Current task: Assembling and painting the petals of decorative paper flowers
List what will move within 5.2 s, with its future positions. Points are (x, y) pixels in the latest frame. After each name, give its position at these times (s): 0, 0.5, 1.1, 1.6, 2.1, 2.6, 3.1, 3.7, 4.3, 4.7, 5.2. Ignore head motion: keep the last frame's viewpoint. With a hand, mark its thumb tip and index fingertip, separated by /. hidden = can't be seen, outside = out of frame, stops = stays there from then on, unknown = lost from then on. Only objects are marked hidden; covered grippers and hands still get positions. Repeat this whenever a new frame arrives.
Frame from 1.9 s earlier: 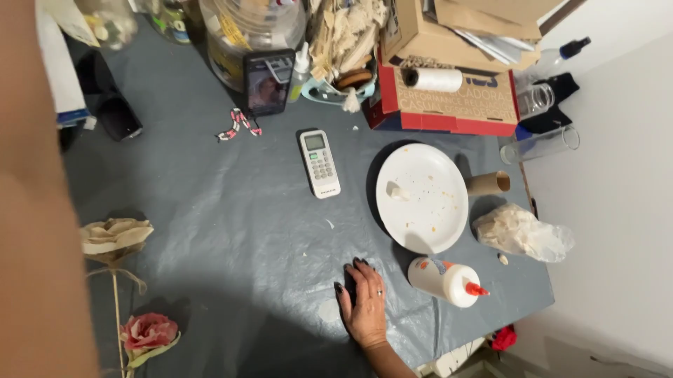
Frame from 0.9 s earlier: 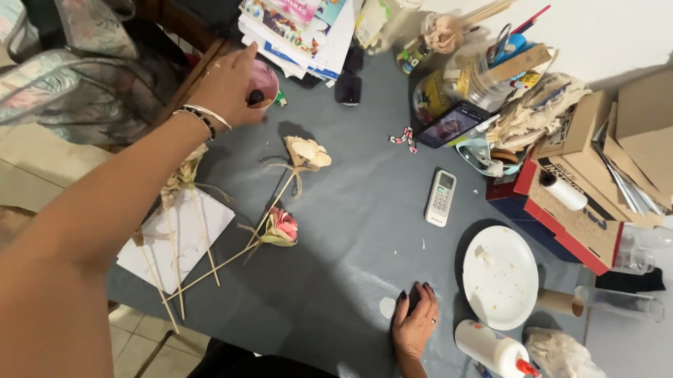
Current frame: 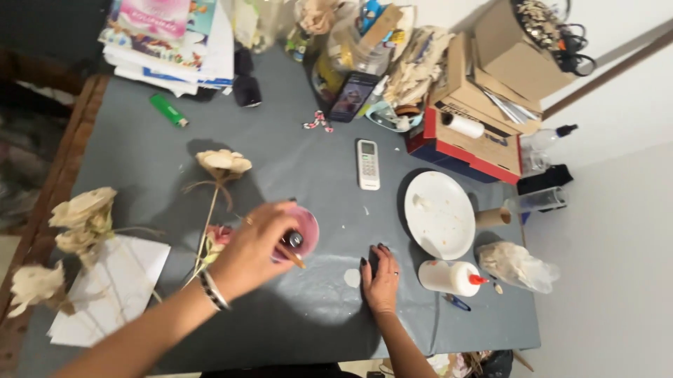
pink plastic cup: (298, 233) (310, 210) (295, 36) (283, 39) (287, 44) stops
pink paper flower on a stick: (217, 239) (217, 239) (217, 239) (217, 239) (217, 239) (217, 239) (217, 239) (222, 246) (71, 257) (111, 272) (194, 242)
tan paper rose on a stick: (223, 164) (223, 164) (223, 164) (223, 164) (223, 164) (223, 164) (223, 164) (223, 164) (224, 164) (265, 232) (286, 266)
left hand: (297, 257)/(297, 225) (318, 223)/(316, 185) (305, 60)/(292, 15) (286, 57)/(275, 52) unknown
right hand: (366, 261)/(375, 248) (307, 227)/(317, 190) (349, 225)/(357, 210) (342, 231)/(348, 221) (344, 232)/(347, 223) (341, 229)/(346, 220) (305, 221)/(306, 216) (269, 254)/(268, 248) (207, 219)/(208, 219) (230, 236)/(239, 237) (252, 250)/(265, 241)

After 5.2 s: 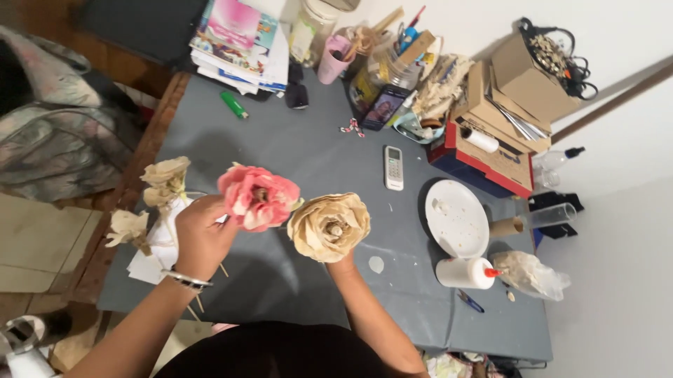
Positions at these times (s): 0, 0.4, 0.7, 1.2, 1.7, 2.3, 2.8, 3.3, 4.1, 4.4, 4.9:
pink paper flower on a stick: (259, 197) (268, 183) (274, 175) (252, 153) (226, 113) (236, 129) stops
tan paper rose on a stick: (329, 227) (331, 224) (328, 226) (317, 174) (288, 123) (276, 129) stops
large cream paper rose on a stick: (166, 171) (166, 171) (166, 171) (166, 171) (166, 171) (166, 171) (167, 174) (270, 166) (340, 187) (341, 189) (315, 152)
small cream paper rose on a stick: (158, 196) (158, 196) (158, 196) (158, 196) (158, 196) (158, 196) (158, 196) (189, 191) (274, 178) (281, 174) (254, 140)
left hand: (238, 206)/(237, 211) (251, 206)/(247, 208) (263, 208)/(256, 205) (262, 211)/(262, 207) (240, 161)/(238, 156) (250, 191)/(244, 192) (183, 268)/(180, 267) (205, 249)/(194, 260) (268, 195)/(265, 198) (275, 192)/(273, 196) (260, 194)/(260, 187)
right hand: (303, 209)/(314, 204) (299, 216)/(313, 204) (298, 220)/(315, 204) (293, 229)/(295, 222) (281, 177)/(282, 175) (271, 180)/(275, 173) (207, 233)/(210, 230) (263, 215)/(265, 212) (304, 207)/(315, 199) (301, 206)/(313, 199) (298, 212)/(301, 208)

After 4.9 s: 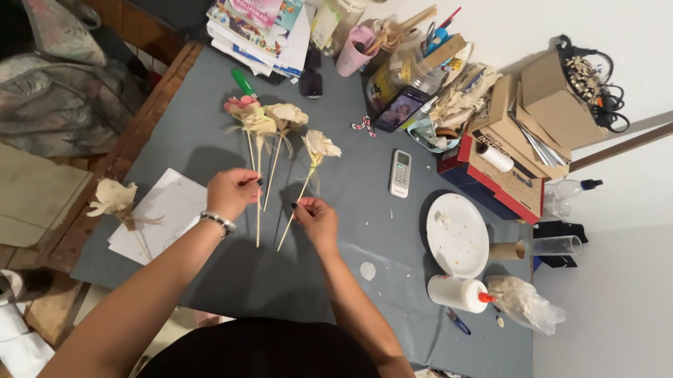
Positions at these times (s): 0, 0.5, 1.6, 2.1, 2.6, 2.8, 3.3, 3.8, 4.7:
large cream paper rose on a stick: (321, 146) (304, 149) stops
small cream paper rose on a stick: (259, 124) (263, 139) stops
ruffled ivory paper flower on a stick: (113, 198) (113, 198) (156, 179) (291, 231) (314, 210) (311, 205) (311, 206) (309, 209) (305, 209)
left hand: (257, 181)/(258, 174) (260, 188)/(258, 182) (178, 228)/(167, 227) (267, 228)/(265, 227) (291, 246)/(274, 227) (276, 246)/(271, 232) (273, 244)/(279, 234) (286, 248)/(278, 233) (291, 251)/(279, 240)
right hand: (295, 205)/(299, 202) (289, 205)/(293, 201) (219, 274)/(215, 258) (258, 239)/(261, 222) (278, 236)/(278, 225) (278, 235)/(281, 226) (281, 233)/(283, 224) (285, 234)/(287, 226) (284, 242)/(284, 240)

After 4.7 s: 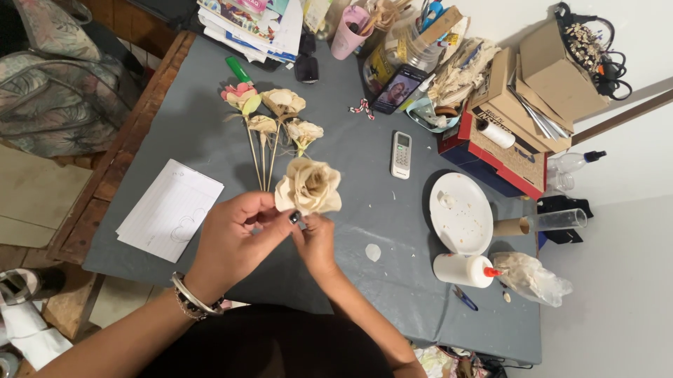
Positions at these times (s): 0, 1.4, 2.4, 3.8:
ruffled ivory paper flower on a stick: (309, 187) (317, 206) (352, 292) (464, 319)
left hand: (298, 224)/(285, 215) (251, 193)/(268, 197) (345, 265)/(351, 257) (451, 302)/(455, 294)
right hand: (290, 223)/(290, 221) (286, 225)/(285, 217) (406, 281)/(395, 269) (505, 319)/(507, 317)

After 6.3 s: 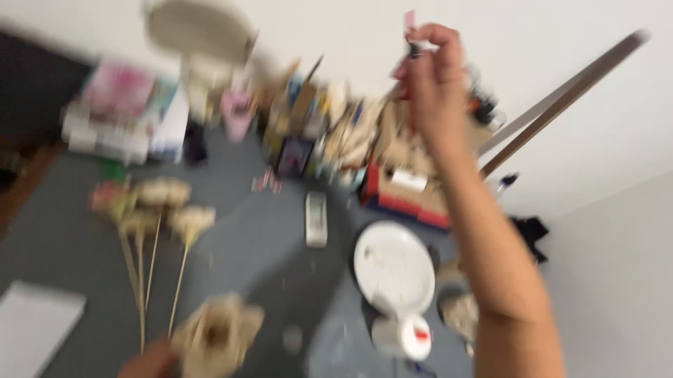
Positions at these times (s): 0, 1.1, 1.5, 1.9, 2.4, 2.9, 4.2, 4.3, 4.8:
ruffled ivory paper flower on a stick: (218, 334) outside outside outside outside outside outside outside outside
red paintbrush: (410, 42) outside outside outside outside outside outside outside outside
left hand: (214, 371)/(211, 346) outside outside outside outside outside outside stops
right hand: (419, 63)/(425, 45) outside outside outside outside outside outside outside outside

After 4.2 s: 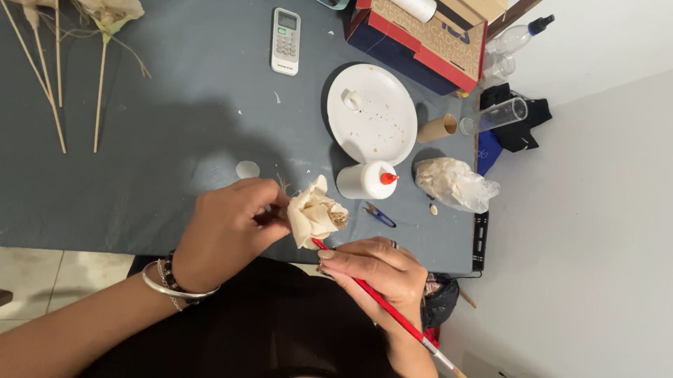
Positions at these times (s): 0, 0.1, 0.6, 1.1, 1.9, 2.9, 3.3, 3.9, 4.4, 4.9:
ruffled ivory paper flower on a stick: (316, 214) (317, 215) (321, 215) (320, 222) (314, 215) (319, 226) (317, 228) (311, 217) stops
red paintbrush: (389, 308) (390, 308) (365, 309) (358, 313) (387, 311) (390, 312) (387, 311) (396, 311) (385, 317) (390, 310)
left hand: (287, 224)/(280, 218) (284, 225)/(282, 220) (285, 222)/(281, 220) (283, 220)/(279, 218) (291, 227)/(305, 202) (294, 238)/(310, 219) (293, 240)/(310, 220) (288, 233)/(295, 227) (294, 229)/(289, 229) (289, 233)/(285, 236)
right hand: (327, 264)/(328, 256) (321, 268)/(323, 255) (318, 239)/(322, 246) (324, 244)/(324, 251) (334, 275)/(337, 273) (337, 268)/(343, 271) (341, 269)/(345, 272) (350, 275)/(356, 275) (344, 279)/(347, 287) (348, 266)/(350, 269)

